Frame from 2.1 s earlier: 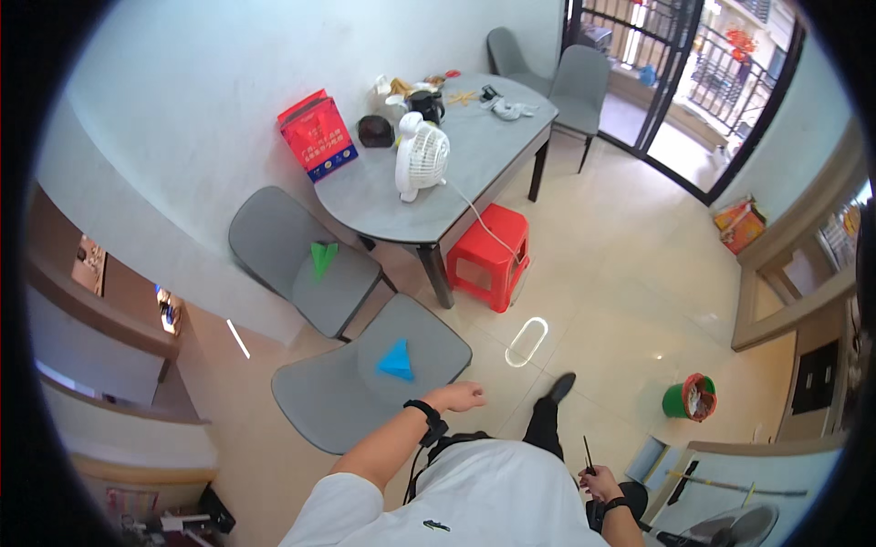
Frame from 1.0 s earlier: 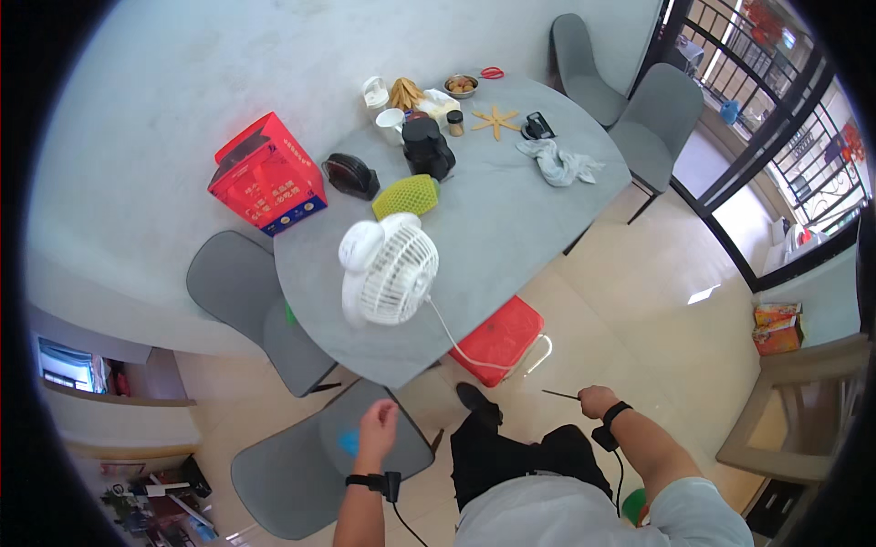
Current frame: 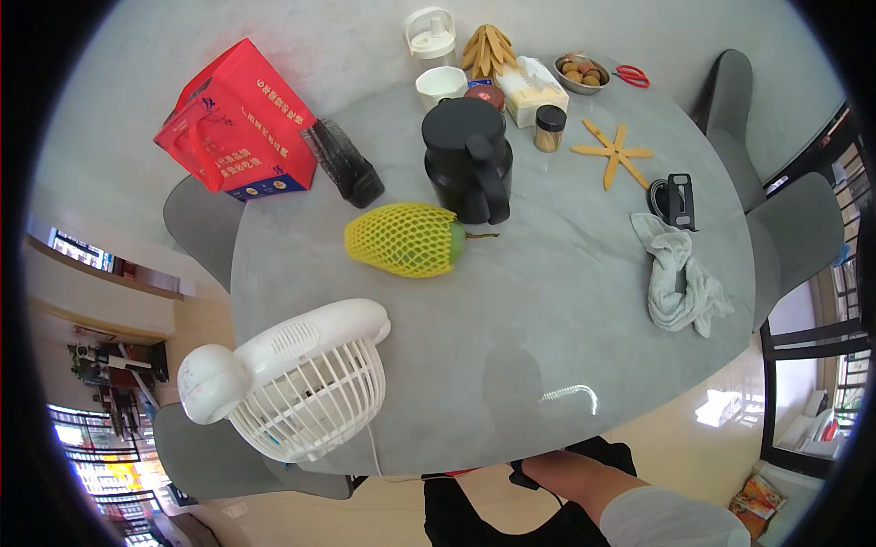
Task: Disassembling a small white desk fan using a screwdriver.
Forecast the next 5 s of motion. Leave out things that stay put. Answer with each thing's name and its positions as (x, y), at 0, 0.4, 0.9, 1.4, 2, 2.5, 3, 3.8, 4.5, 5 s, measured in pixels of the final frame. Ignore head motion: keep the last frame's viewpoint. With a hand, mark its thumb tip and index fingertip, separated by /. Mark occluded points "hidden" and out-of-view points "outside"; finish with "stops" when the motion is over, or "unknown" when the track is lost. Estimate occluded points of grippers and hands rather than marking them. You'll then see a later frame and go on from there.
small white desk fan: (298, 380) (298, 380) (298, 380) (298, 380) (298, 380) (328, 392) (388, 402) (416, 355) (399, 337) (342, 341)
orange-handled screwdriver: hidden hidden hidden hidden (657, 379) (607, 269) (605, 293) (587, 324) (576, 397) (576, 397)
red plastic stool: (458, 473) (460, 472) (474, 471) (509, 466) (501, 434) stops
left hand: outside outside (414, 513)/(415, 506) (276, 487)/(274, 482) (248, 397)/(183, 339) (271, 404)/(243, 364) (261, 410)/(276, 372) (314, 388)/(331, 362) (327, 398)/(338, 367) (294, 424)/(299, 380)
right hand: (442, 438)/(439, 427) (488, 452)/(483, 441) (481, 450)/(478, 439) (523, 493)/(524, 491) (644, 395)/(645, 375) (620, 286)/(624, 260) (610, 296)/(615, 270) (606, 314)/(614, 291) (586, 389)/(586, 382) (543, 441)/(538, 436)

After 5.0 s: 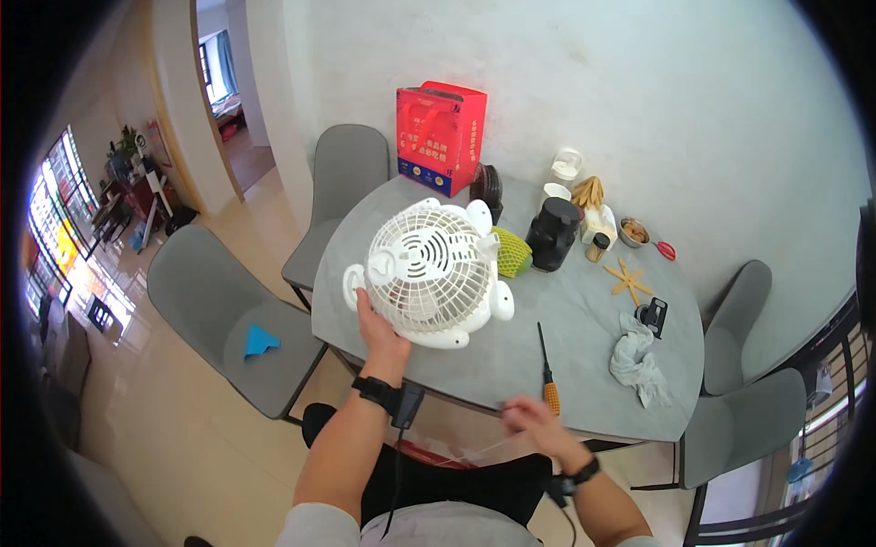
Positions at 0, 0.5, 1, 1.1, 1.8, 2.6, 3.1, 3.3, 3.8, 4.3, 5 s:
small white desk fan: (430, 271) (438, 298) (461, 295) (466, 298) (471, 291) (460, 325) (470, 327) (473, 328) (484, 323) (498, 356) (506, 370)
small black screwdriver: hidden (583, 399) (600, 385) (578, 380) (407, 259) (485, 289) (494, 286) (495, 288) (491, 274) (410, 281) (398, 305)
left hand: (359, 286)/(386, 269) (372, 298)/(382, 288) (376, 279)/(374, 261) (381, 283)/(373, 260) (400, 269)/(390, 246) (449, 290)/(437, 236) (454, 291)/(433, 238) (458, 292)/(437, 239) (460, 284)/(432, 238) (420, 305)/(413, 294) (415, 330)/(418, 325)
right hand: (509, 412)/(505, 410) (585, 404)/(581, 405) (598, 397)/(598, 392) (570, 392)/(570, 383) (415, 276)/(422, 269) (475, 296)/(475, 287) (500, 273)/(479, 282) (507, 278)/(482, 292) (505, 271)/(500, 268) (407, 267)/(421, 263) (392, 309)/(398, 298)

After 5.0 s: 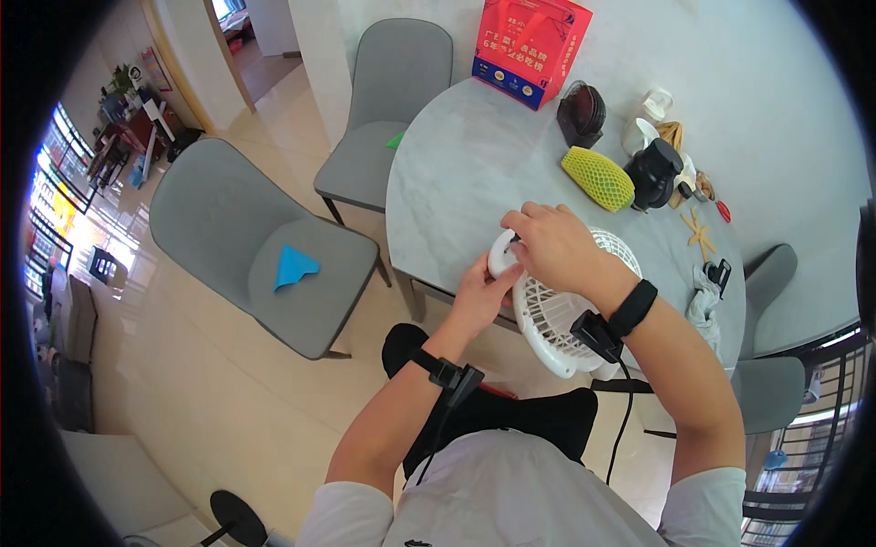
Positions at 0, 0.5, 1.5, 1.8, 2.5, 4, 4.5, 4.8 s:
small white desk fan: (572, 304) (572, 303) (572, 303) (572, 303) (571, 306) (579, 248) (580, 239) (575, 242)
left hand: (519, 265)/(514, 257) (519, 266)/(515, 258) (521, 268)/(515, 254) (521, 268)/(517, 256) (520, 268)/(515, 255) (536, 290)/(533, 282) (533, 278)/(532, 271) (523, 281)/(525, 271)
right hand: (510, 243)/(514, 229) (524, 246)/(510, 226) (518, 235)/(511, 219) (517, 241)/(509, 222) (539, 243)/(536, 236) (545, 279)/(551, 271) (537, 246)/(542, 241) (521, 256)/(525, 247)

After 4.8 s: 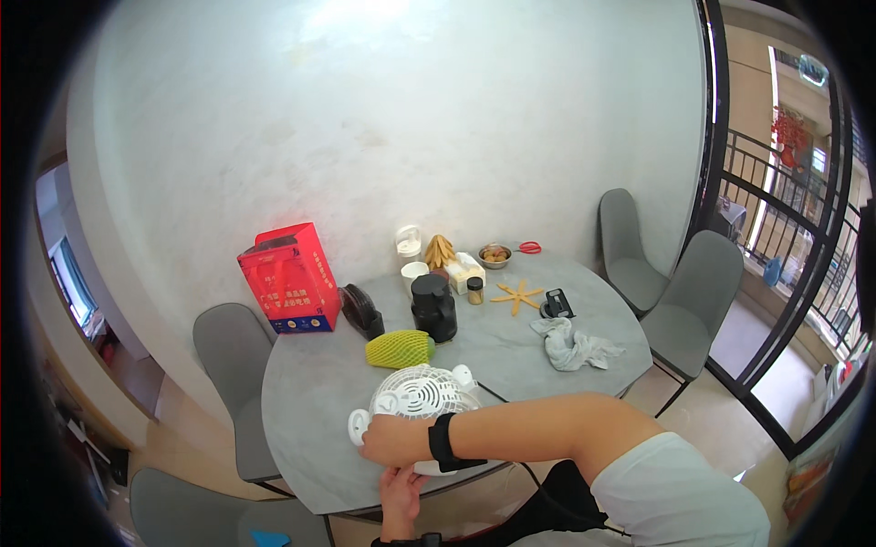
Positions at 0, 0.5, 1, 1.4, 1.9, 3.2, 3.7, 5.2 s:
left hand: (409, 461)/(407, 453) (410, 462)/(410, 452) (406, 465)/(404, 457) (400, 464)/(398, 454) (391, 462)/(392, 451) (422, 453)/(424, 442) stops
right hand: (384, 452)/(382, 444) (371, 449)/(365, 440) (367, 453)/(374, 449) (372, 455)/(369, 444) (363, 448)/(363, 440) (401, 444)/(394, 431) (384, 449)/(379, 440) (394, 443)/(396, 432)

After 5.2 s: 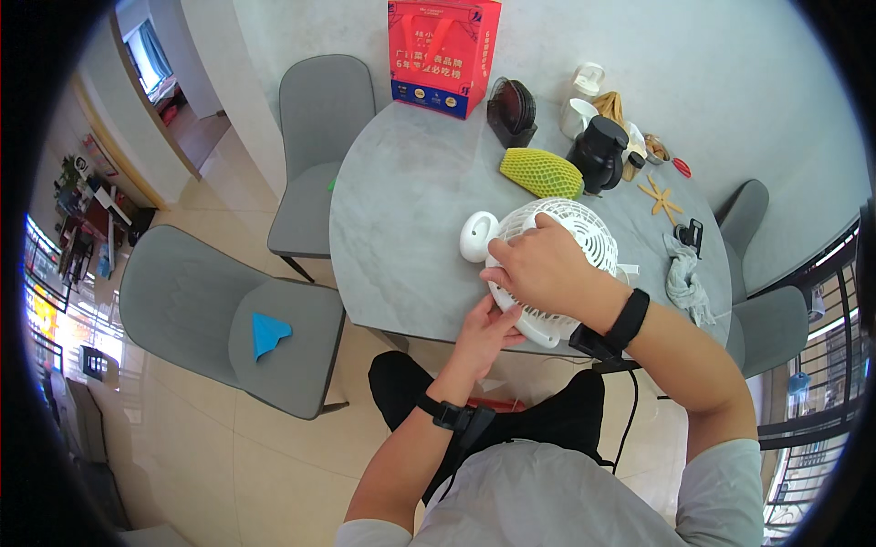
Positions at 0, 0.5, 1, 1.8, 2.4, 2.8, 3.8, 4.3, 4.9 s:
left hand: (518, 304)/(517, 294) (517, 305)/(516, 295) (519, 314)/(521, 307) (534, 333)/(540, 325) (532, 331)/(535, 321) (522, 331)/(524, 327) (512, 330)/(511, 322) (516, 328)/(515, 322) (526, 324)/(530, 316)
right hand: (506, 276)/(516, 265) (510, 284)/(513, 266) (589, 323)/(596, 316) (559, 339)/(578, 333) (556, 339)/(565, 327) (538, 350)/(545, 324) (538, 353)/(544, 323) (532, 348)/(540, 317) (551, 344)/(554, 323)

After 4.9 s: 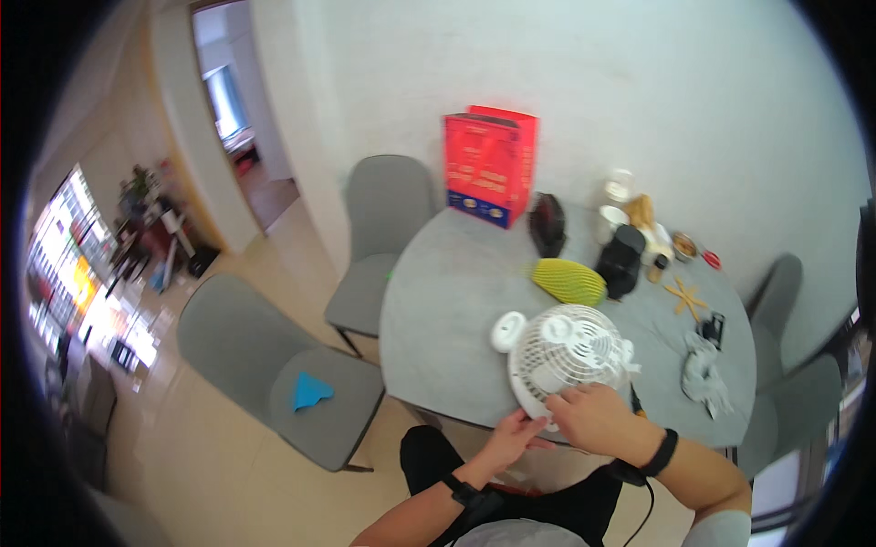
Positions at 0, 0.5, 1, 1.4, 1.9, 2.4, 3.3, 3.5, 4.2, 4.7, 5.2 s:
small black screwdriver: hidden hidden hidden hidden hidden hidden hidden (576, 402) (602, 416) (586, 420) (581, 409)
left hand: (543, 414)/(549, 408) (551, 418)/(555, 412) (545, 419)/(547, 412) (543, 419)/(546, 416) (539, 416)/(541, 414) (537, 416)/(538, 413) (557, 418)/(560, 405) (542, 413)/(546, 407) (545, 425)/(544, 413) (550, 427)/(533, 402) (564, 417)/(566, 405)
right hand: (558, 430)/(562, 413) (556, 426)/(564, 413) (554, 426)/(560, 412) (551, 422)/(554, 409) (550, 416)/(556, 404) (550, 427)/(558, 405) (574, 422)/(580, 413) (581, 401)/(585, 397) (603, 418)/(608, 413) (597, 421)/(602, 417) (584, 411)/(590, 404)

